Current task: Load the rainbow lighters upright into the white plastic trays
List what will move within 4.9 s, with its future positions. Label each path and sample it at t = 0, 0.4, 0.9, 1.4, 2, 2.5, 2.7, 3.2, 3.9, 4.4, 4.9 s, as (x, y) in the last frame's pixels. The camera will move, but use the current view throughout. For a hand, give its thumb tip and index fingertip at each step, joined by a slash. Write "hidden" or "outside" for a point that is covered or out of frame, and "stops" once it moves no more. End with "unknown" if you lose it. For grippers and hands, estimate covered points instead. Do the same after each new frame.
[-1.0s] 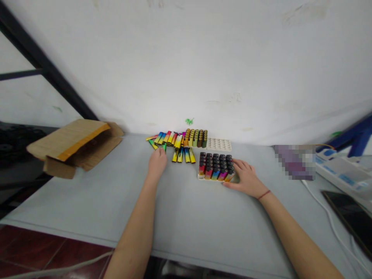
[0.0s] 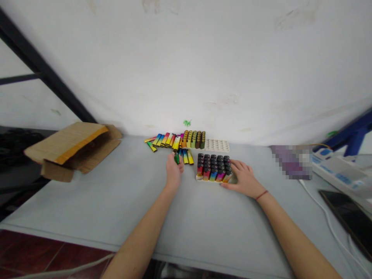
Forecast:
green and yellow lighter: (177, 158) (174, 158) (185, 153) (194, 171) (199, 172) stops
white and yellow lighter: (190, 157) (190, 157) (190, 157) (190, 157) (190, 157) (190, 157) (191, 159) (186, 163) (179, 152) (174, 157) (169, 156)
left hand: (172, 151)/(178, 162) (171, 153)/(176, 161) (187, 154)/(188, 154) (195, 174)/(196, 170) (200, 175)/(196, 171) (186, 160)/(188, 156) (189, 161)/(189, 159) (187, 165)/(185, 163) (185, 152)/(182, 153) (168, 145)/(175, 156) (164, 144)/(168, 159)

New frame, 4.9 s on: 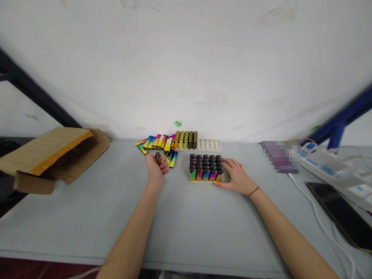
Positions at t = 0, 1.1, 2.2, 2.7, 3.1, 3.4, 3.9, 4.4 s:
white tray filled with black-capped rainbow lighters: (206, 169) (206, 169) hidden (241, 148) (231, 144) (214, 142) (209, 140) (209, 140)
white plastic tray with open slots: (210, 144) (210, 144) (210, 144) (209, 145) (210, 168) stops
green and yellow lighter: (192, 174) (192, 174) hidden (228, 147) (220, 146) (203, 144) (199, 143) (199, 143)
white and yellow lighter: (159, 160) (173, 159) (156, 159) (156, 162) (156, 162) (156, 162) (156, 162) (154, 159)
left hand: (154, 147)/(159, 162) (174, 148)/(175, 154) (159, 156)/(158, 155) (212, 158)/(212, 149) (212, 181)/(216, 177) (211, 181)/(216, 178) (194, 162)/(197, 161) (160, 157)/(157, 161)

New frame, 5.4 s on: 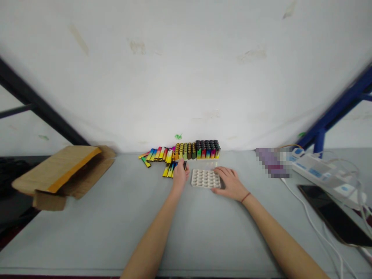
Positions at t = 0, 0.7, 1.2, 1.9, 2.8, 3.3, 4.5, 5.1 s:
white and yellow lighter: (185, 166) (180, 169) (179, 168) (192, 164) (207, 171) (210, 169) (213, 168) (213, 168)
blue and yellow lighter: (175, 170) (175, 170) (175, 170) (175, 170) (175, 170) (175, 170) (179, 168) (185, 168)
left hand: (184, 157)/(188, 167) (177, 164)/(182, 172) (178, 163)/(182, 170) (193, 164)/(194, 158) (207, 172)/(207, 167) (210, 170)/(213, 166) (180, 171)/(181, 168) (184, 158)/(191, 164)
right hand: (213, 189)/(212, 172) (214, 189)/(213, 172) (214, 189)/(213, 172) (214, 189)/(212, 172) (212, 191)/(214, 165) (210, 191)/(212, 166) (209, 190)/(211, 169) (210, 190)/(211, 169)

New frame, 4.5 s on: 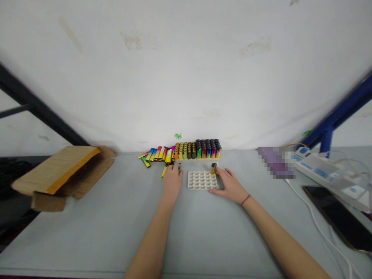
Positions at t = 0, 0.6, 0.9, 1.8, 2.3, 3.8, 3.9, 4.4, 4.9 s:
blue and yellow lighter: (179, 168) (184, 168) (180, 171) (180, 171) (201, 169) (214, 171) stops
blue and yellow lighter: (170, 170) (170, 170) (170, 170) (170, 170) (170, 170) (171, 166) (172, 165) (179, 170) (182, 169)
left hand: (180, 171)/(181, 168) (183, 158)/(190, 165) (177, 163)/(182, 174) (177, 165)/(182, 174) (203, 170)/(203, 168) (175, 170)/(173, 169) (175, 170)/(173, 170) (179, 172)/(180, 170) (180, 159)/(184, 170)

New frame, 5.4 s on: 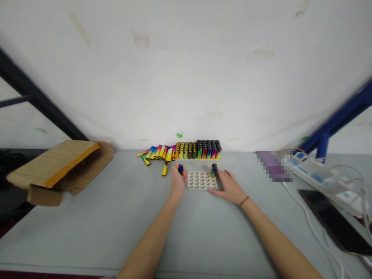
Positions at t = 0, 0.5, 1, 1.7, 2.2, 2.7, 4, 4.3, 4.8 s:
blue and yellow lighter: (181, 169) (180, 170) (181, 170) (211, 178) (211, 179) (214, 177) stops
white and yellow lighter: (164, 169) (164, 169) (164, 169) (164, 169) (164, 169) (164, 169) (165, 169) (171, 169) (185, 169)
left hand: (178, 164)/(182, 174) (176, 163)/(182, 174) (178, 164)/(183, 172) (212, 180)/(215, 175) (212, 179)/(211, 176) (210, 179)/(216, 172) (164, 174)/(166, 171) (175, 166)/(172, 166) (185, 158)/(187, 165)

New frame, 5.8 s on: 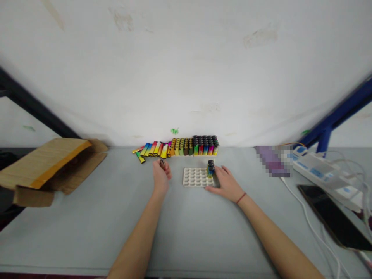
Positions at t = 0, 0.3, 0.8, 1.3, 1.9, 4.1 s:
white and yellow lighter: (163, 165) (165, 166) (166, 164) (195, 174) (208, 178) (211, 175)
left hand: (159, 156)/(164, 169) (162, 157)/(167, 170) (163, 157)/(169, 165) (200, 175)/(202, 171) (210, 179)/(211, 174) unknown

